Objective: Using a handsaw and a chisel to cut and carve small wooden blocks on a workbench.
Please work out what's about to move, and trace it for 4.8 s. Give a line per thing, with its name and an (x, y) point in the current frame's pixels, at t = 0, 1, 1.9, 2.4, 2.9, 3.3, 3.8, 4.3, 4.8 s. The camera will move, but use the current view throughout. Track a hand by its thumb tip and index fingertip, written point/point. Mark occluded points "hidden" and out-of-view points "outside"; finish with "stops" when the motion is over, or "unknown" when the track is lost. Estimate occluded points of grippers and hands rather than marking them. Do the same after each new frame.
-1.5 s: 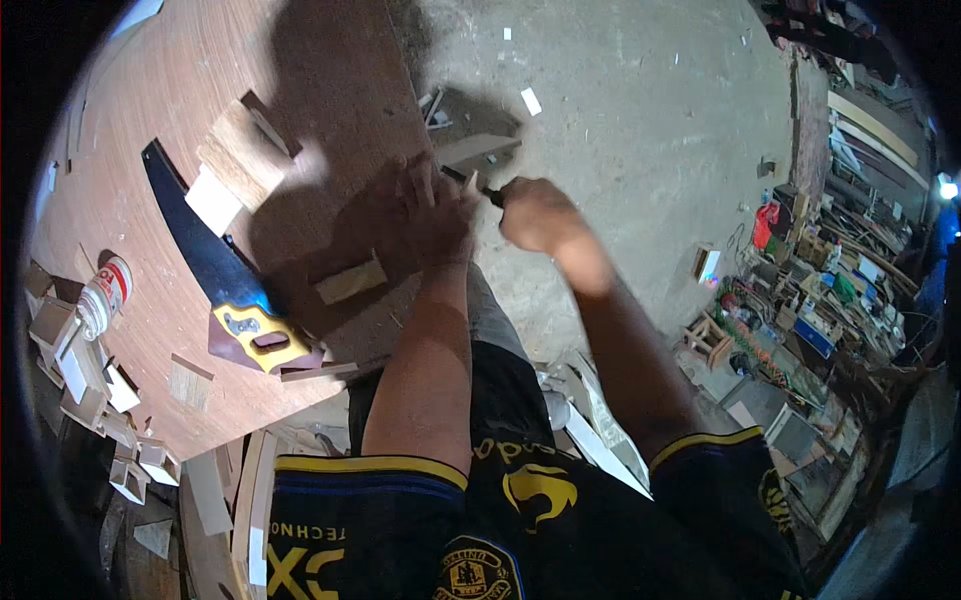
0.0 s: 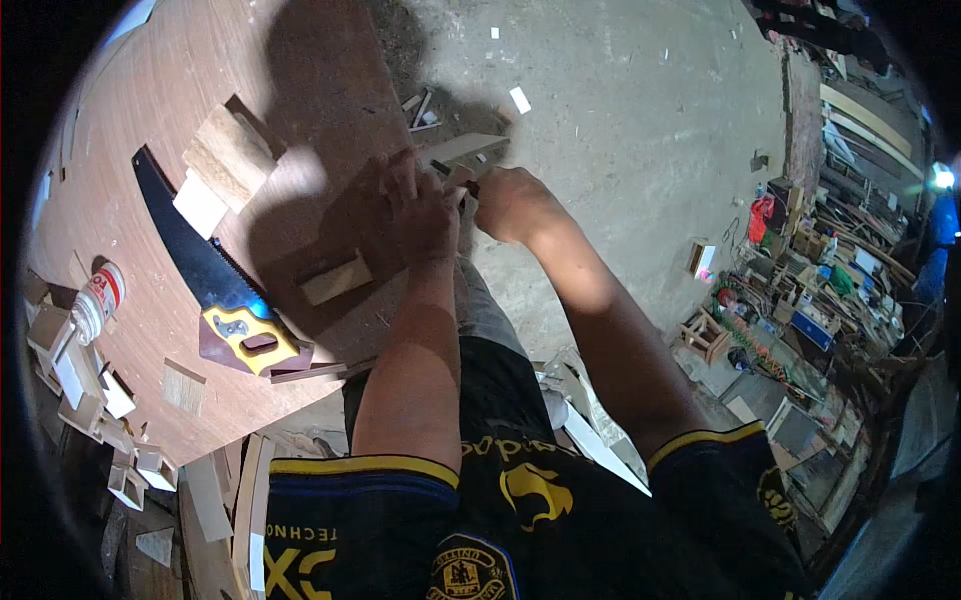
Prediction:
narrow saw with black handle: (467, 183) (464, 192) (467, 188) (440, 213) (450, 213) (451, 200) (454, 193) (457, 195) (459, 198)
long wooden strip: (453, 183) (439, 189) (456, 186) (425, 204) (437, 202) (431, 191) (434, 183) (432, 188) (441, 193)
left hand: (450, 187)/(429, 179) (448, 179)/(423, 169) (462, 178)/(429, 172) (444, 193)/(400, 187) (457, 194)/(403, 179) (431, 180)/(396, 169) (420, 176)/(397, 171) (417, 180)/(397, 175) (420, 183)/(405, 171)
right hand: (504, 205)/(491, 199) (499, 216)/(489, 209) (478, 203)/(473, 198) (445, 228)/(446, 225) (460, 219)/(459, 214) (466, 212)/(462, 207) (459, 204)/(458, 201) (448, 211)/(454, 214) (489, 220)/(488, 215)

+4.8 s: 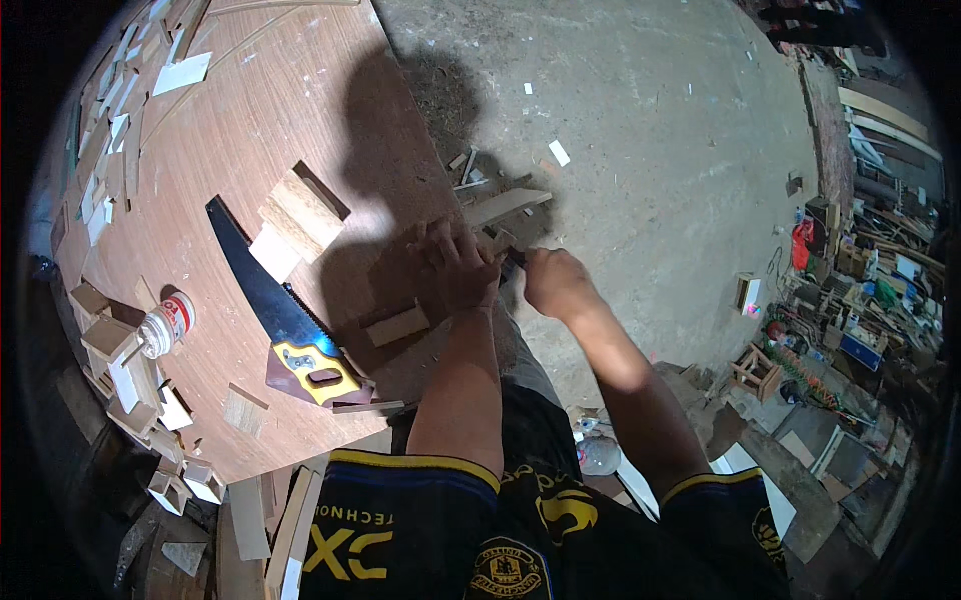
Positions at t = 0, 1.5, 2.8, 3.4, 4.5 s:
narrow saw with black handle: (510, 253) (503, 239) (509, 239) (507, 238) (499, 238)
left hand: (475, 240)/(462, 229) (474, 238)/(459, 226) (494, 224)/(465, 223) (482, 230)/(464, 225) (482, 229)/(460, 215)
right hand: (537, 273)/(536, 268) (531, 255)/(528, 252) (533, 258)/(526, 248) (527, 251)/(520, 244) (520, 250)/(522, 249)

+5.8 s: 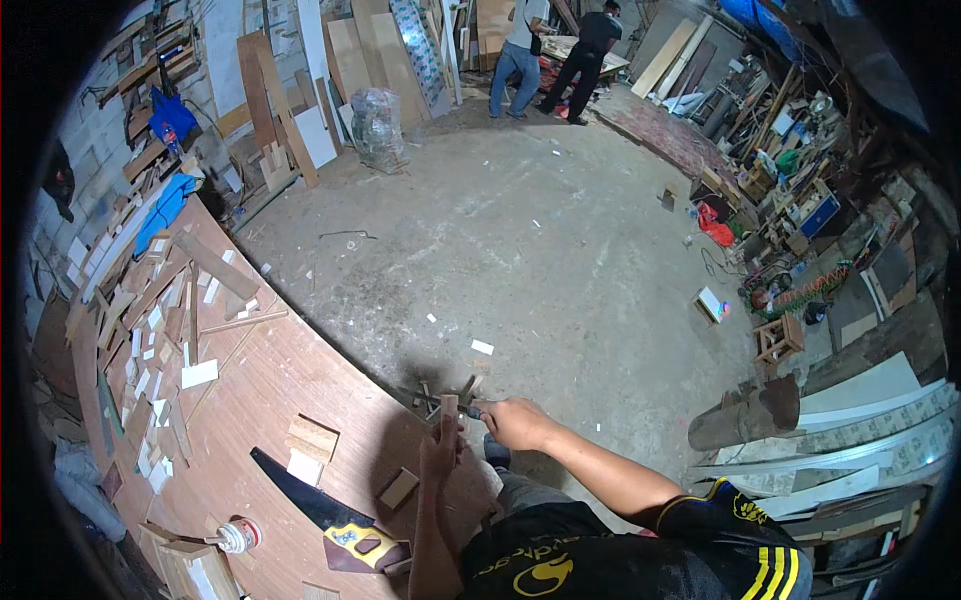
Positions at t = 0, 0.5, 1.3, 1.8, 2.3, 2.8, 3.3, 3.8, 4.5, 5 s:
narrow saw with black handle: (467, 409) (441, 404) (419, 352) (410, 354) (406, 367) (418, 381) (519, 268) (445, 366) (430, 393) (434, 374)
long wooden strip: (447, 417) (428, 415) (430, 380) (413, 390) (406, 396) (418, 405) (398, 443) (386, 488) (389, 507) (422, 490)
left hand: (445, 417)/(460, 433) (426, 413)/(442, 426) (426, 383)/(444, 402) (397, 388)/(434, 403) (389, 403)/(431, 406) (397, 409)/(438, 398) (375, 428)/(413, 438) (346, 466)/(401, 468) (350, 486)/(397, 504) (399, 487)/(413, 462)
right hand: (485, 418)/(474, 406) (466, 413)/(456, 402) (482, 402)/(465, 367) (464, 441)/(443, 382) (468, 455)/(442, 395) (463, 459)/(453, 402) (548, 383)/(549, 337) (514, 437)/(498, 409) (505, 443)/(483, 414) (511, 414)/(485, 392)

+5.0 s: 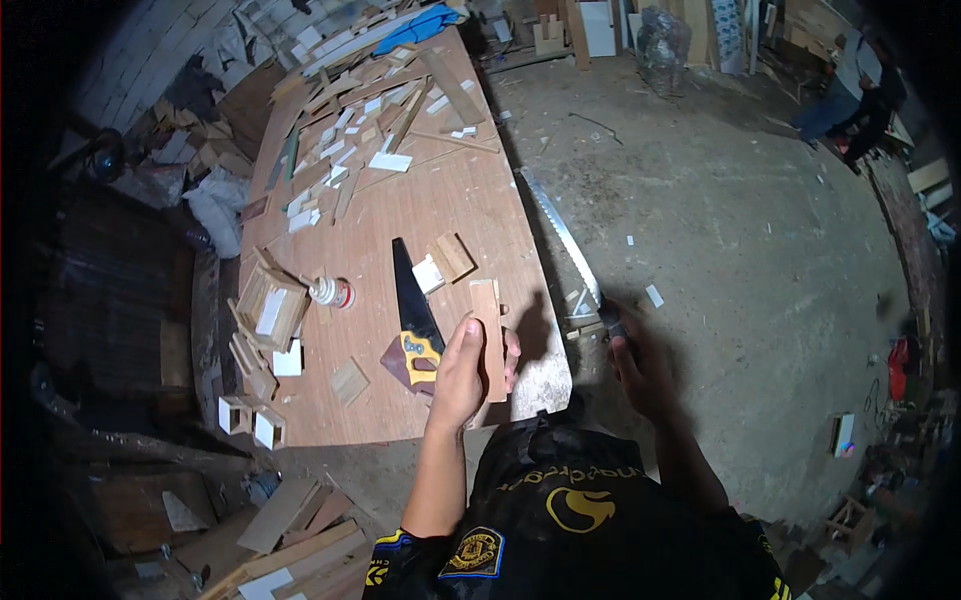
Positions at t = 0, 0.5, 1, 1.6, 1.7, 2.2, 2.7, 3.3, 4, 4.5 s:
narrow saw with black handle: (578, 262) (561, 292) (568, 299) (561, 303) (564, 306) (577, 310) (591, 312) (577, 322) (600, 327) (624, 346)
long wooden strip: (488, 339) (488, 361) (498, 356) (501, 371) (503, 373) (519, 370) (535, 367) (513, 368) (532, 347) (549, 343)
left hand: (471, 320)/(502, 314) (464, 344)/(494, 328) (476, 343)/(500, 326) (479, 355)/(509, 341) (480, 358)/(509, 343) (499, 353)/(519, 341) (518, 349)/(540, 338) (494, 352)/(517, 336) (524, 334)/(527, 330) (548, 329)/(543, 333)
right hand: (614, 344)/(609, 310) (605, 364)/(593, 329) (608, 369)/(599, 339) (605, 377)/(592, 347) (607, 379)/(593, 349) (618, 385)/(607, 345) (629, 389)/(621, 347) (616, 394)/(608, 352) (622, 387)/(617, 352) (627, 403)/(633, 377)

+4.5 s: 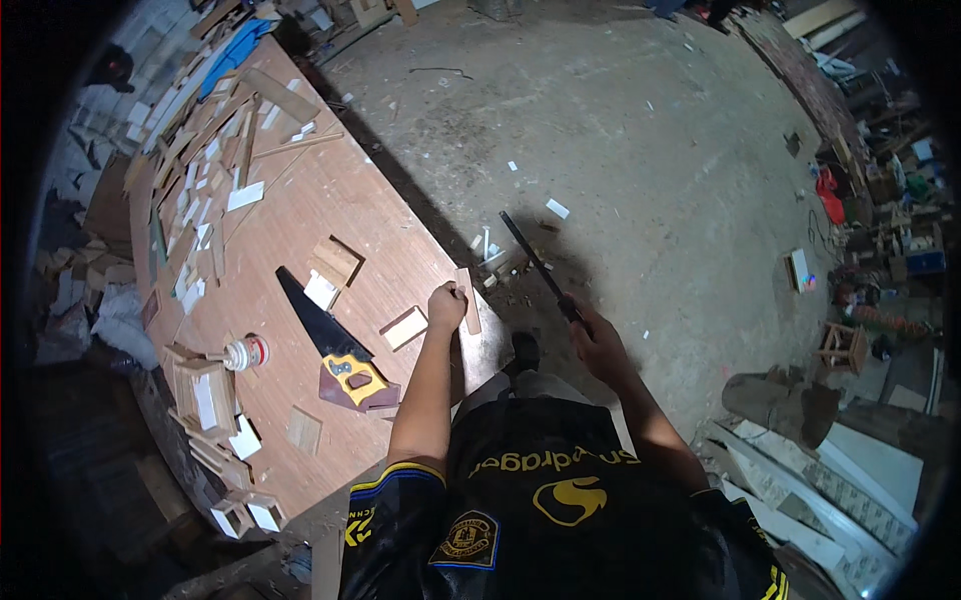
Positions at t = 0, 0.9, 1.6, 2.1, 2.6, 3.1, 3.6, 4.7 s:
narrow saw with black handle: (544, 273) (489, 261) (479, 253) (483, 251) (473, 248) (472, 249) (474, 260) (480, 260)
long wooden strip: (468, 300) (473, 276) (474, 277) (477, 277) (476, 274) (483, 277) (483, 281) (481, 269)
left hand: (461, 287)/(459, 292) (480, 283)/(466, 259) (481, 282)/(464, 274) (481, 283)/(467, 276) (480, 283)/(470, 263) (489, 289)/(474, 280) (482, 288)/(470, 283) (475, 269)/(466, 263)
right hand: (572, 329)/(567, 300) (503, 285)/(499, 269) (493, 270)/(499, 270) (498, 267)/(504, 271) (488, 268)/(497, 272) (479, 260)/(482, 260) (469, 274)/(492, 276) (493, 271)/(503, 275)

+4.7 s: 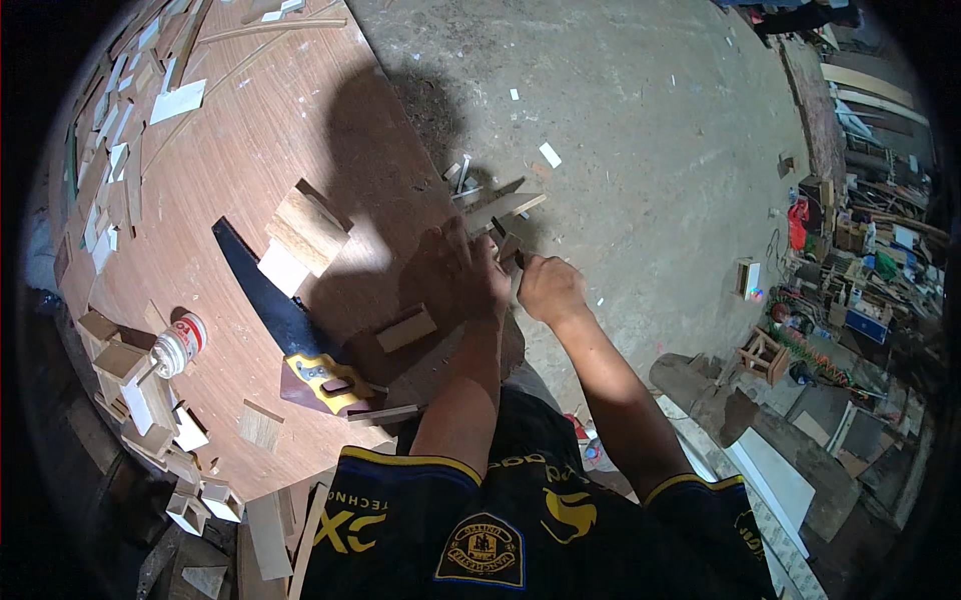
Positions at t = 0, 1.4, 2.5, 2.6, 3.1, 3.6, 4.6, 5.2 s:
left hand: (495, 250)/(486, 241) (482, 245)/(468, 229) (491, 251)/(486, 244) (490, 248)/(482, 244) (482, 248)/(480, 243) (479, 253)/(479, 254) (484, 246)/(480, 244) (479, 248)/(477, 246)

